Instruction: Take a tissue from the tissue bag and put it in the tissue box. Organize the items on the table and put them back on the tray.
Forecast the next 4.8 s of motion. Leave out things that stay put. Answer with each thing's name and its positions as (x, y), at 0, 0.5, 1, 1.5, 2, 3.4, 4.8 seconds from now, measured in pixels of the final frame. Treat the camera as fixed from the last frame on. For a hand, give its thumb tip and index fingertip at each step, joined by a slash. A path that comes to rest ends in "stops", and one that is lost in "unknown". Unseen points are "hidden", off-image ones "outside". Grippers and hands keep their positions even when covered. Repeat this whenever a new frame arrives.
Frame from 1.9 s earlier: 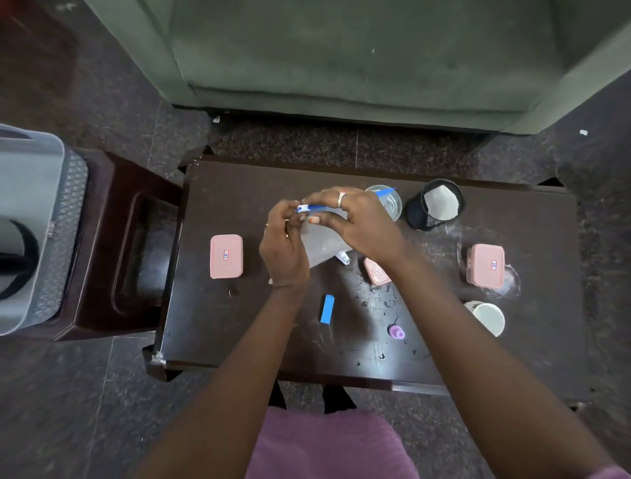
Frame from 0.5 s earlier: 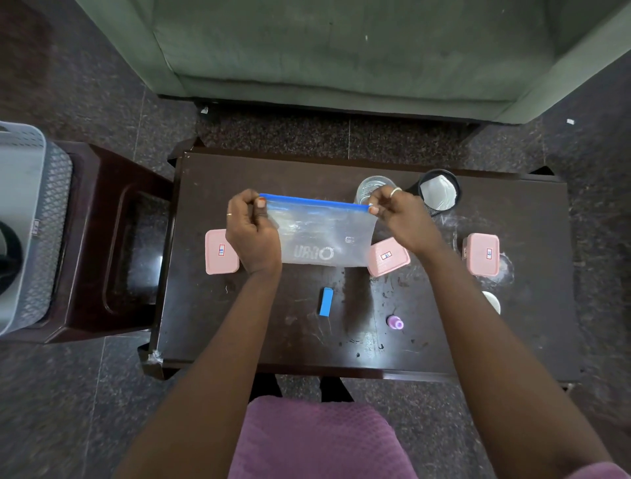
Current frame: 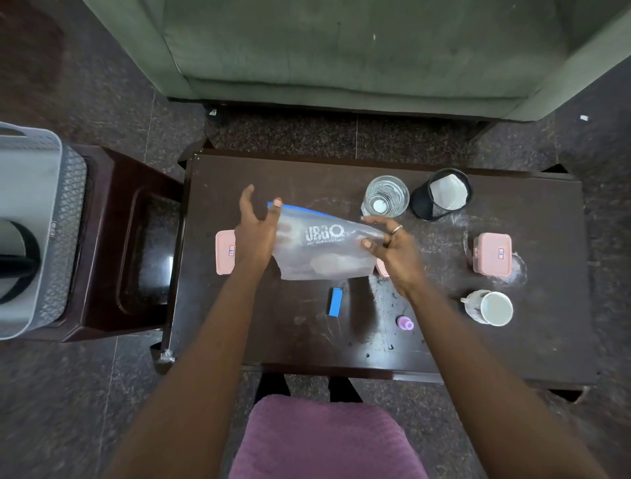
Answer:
clear zip bag of tissues: (323, 245) (306, 216) (232, 177) (240, 191) (255, 190) stops
black mesh tissue holder: (442, 195) (442, 195) (442, 195) (442, 195) (442, 195) (422, 194) (429, 202)
left hand: (280, 199)/(257, 186) (271, 212)/(267, 195) (188, 156)/(172, 146) (235, 194)/(218, 183) (325, 194)/(305, 156) (389, 217)/(363, 180) (305, 237)/(280, 243)
right hand: (361, 247)/(364, 220) (343, 195)/(346, 196) (260, 157)/(280, 147) (275, 193)/(283, 184) (365, 181)/(363, 173) (414, 211)/(424, 173) (463, 298)/(516, 304)

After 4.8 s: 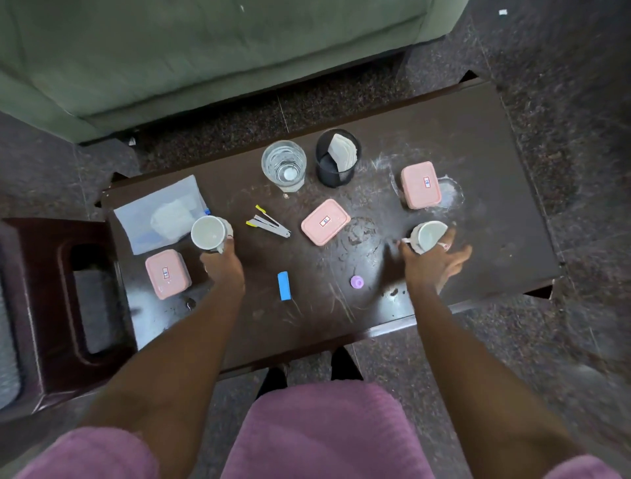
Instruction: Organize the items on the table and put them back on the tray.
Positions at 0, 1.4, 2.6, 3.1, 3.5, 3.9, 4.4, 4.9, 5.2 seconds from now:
white mug: (211, 234) (5, 240) outside outside stops
white mug: (429, 237) (81, 221) outside outside outside outside stops
pink lidded container: (168, 274) (168, 274) (168, 274) (168, 274) (168, 274) (168, 274) (168, 274) (164, 263) (130, 253)
pink lidded container: (325, 221) (325, 221) (325, 221) (325, 221) (325, 221) (325, 221) (325, 221) (324, 219) (246, 232)
left hand: (229, 236)/(211, 250) (35, 253)/(30, 250) outside outside outside (9, 262)/(4, 250) (187, 256)/(138, 265) (186, 268)/(141, 267) (153, 256)/(102, 253)
right hand: (400, 240)/(452, 228) (70, 249)/(41, 219) outside outside outside (31, 239)/(37, 233) (272, 243)/(288, 222) (303, 231)/(320, 222) (243, 260)/(241, 243)

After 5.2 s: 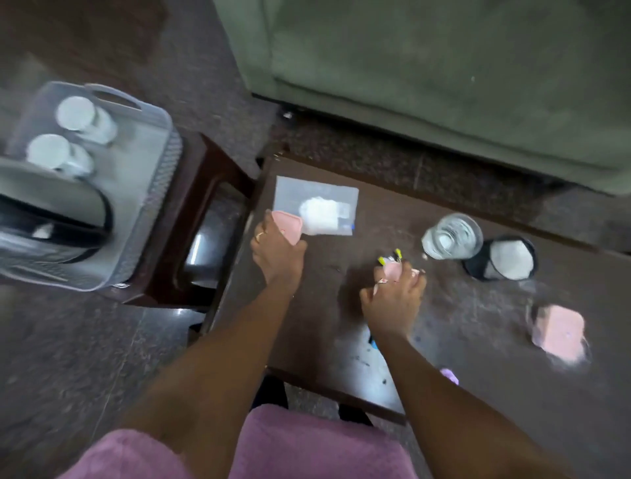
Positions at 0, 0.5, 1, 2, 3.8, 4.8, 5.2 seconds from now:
pink lidded container: (287, 227) (101, 141) (109, 176) (125, 162) hidden (128, 161) (128, 161)
pink lidded container: (392, 274) (125, 118) (124, 131) (132, 129) hidden (136, 128) (136, 128)
pink lidded container: (559, 331) hidden hidden hidden (549, 326) (183, 171) (101, 146)
bunch of yellow-tipped metal spoons: (390, 258) hidden hidden hidden (394, 258) (98, 164) (132, 203)
left hand: (301, 241)/(265, 212) (131, 154)/(78, 136) (130, 167)/(122, 143) (122, 182)/(125, 151) (397, 263)/(377, 261) (116, 173)/(86, 158) (123, 211)/(123, 202)
right hand: (372, 294)/(377, 277) (127, 155)/(128, 97) (129, 153)/(126, 118) (146, 135)/(132, 122) (521, 332)/(556, 315) (188, 207)/(198, 160) (102, 181)/(102, 133)

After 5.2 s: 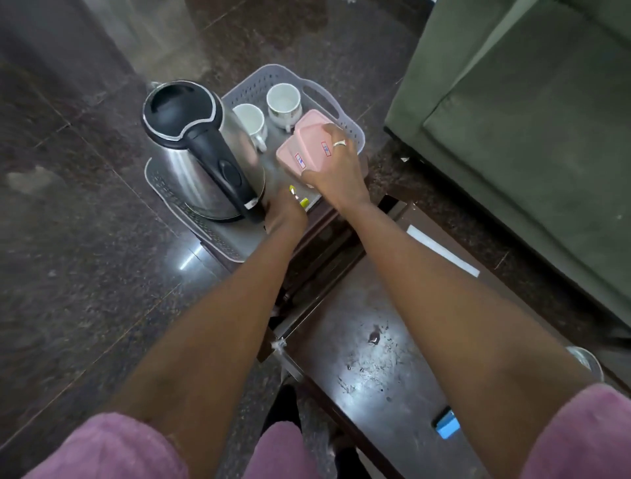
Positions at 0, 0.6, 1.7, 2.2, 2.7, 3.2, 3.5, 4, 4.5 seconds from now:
pink lidded container: (319, 146) (280, 173) (289, 186) stops
bunch of yellow-tipped metal spoons: (299, 198) hidden (274, 230) stops
small blue stapler: (447, 424) (447, 424) (447, 424) (447, 424) (454, 418) (445, 375) (383, 250) (291, 186) (330, 156)
small purple bottle: outside outside outside outside (491, 466) (481, 432) (405, 293) (317, 183) (343, 150)
left hand: (287, 201)/(285, 191) (294, 211)/(281, 209) (328, 226)/(329, 202) (404, 365)/(408, 344) (468, 447)/(453, 408) (443, 380)/(442, 369) (378, 260)/(380, 239) (281, 198)/(282, 174) (325, 154)/(319, 151)
right hand: (303, 175)/(321, 133) (279, 190)/(289, 164) (349, 224)/(349, 210) (419, 389)/(428, 379) outside (487, 437)/(482, 430) (409, 296)/(406, 299) (324, 178)/(325, 184) (355, 145)/(354, 142)

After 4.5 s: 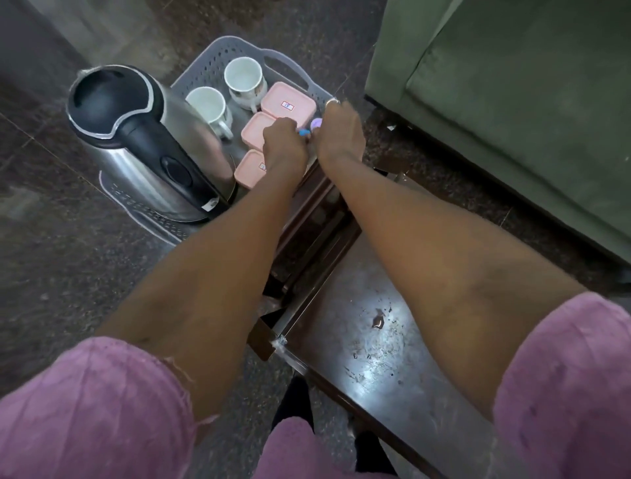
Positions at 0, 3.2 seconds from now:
left hand: (297, 132)/(290, 130) (272, 162)/(226, 166)
right hand: (329, 116)/(328, 114) (308, 98)/(303, 79)

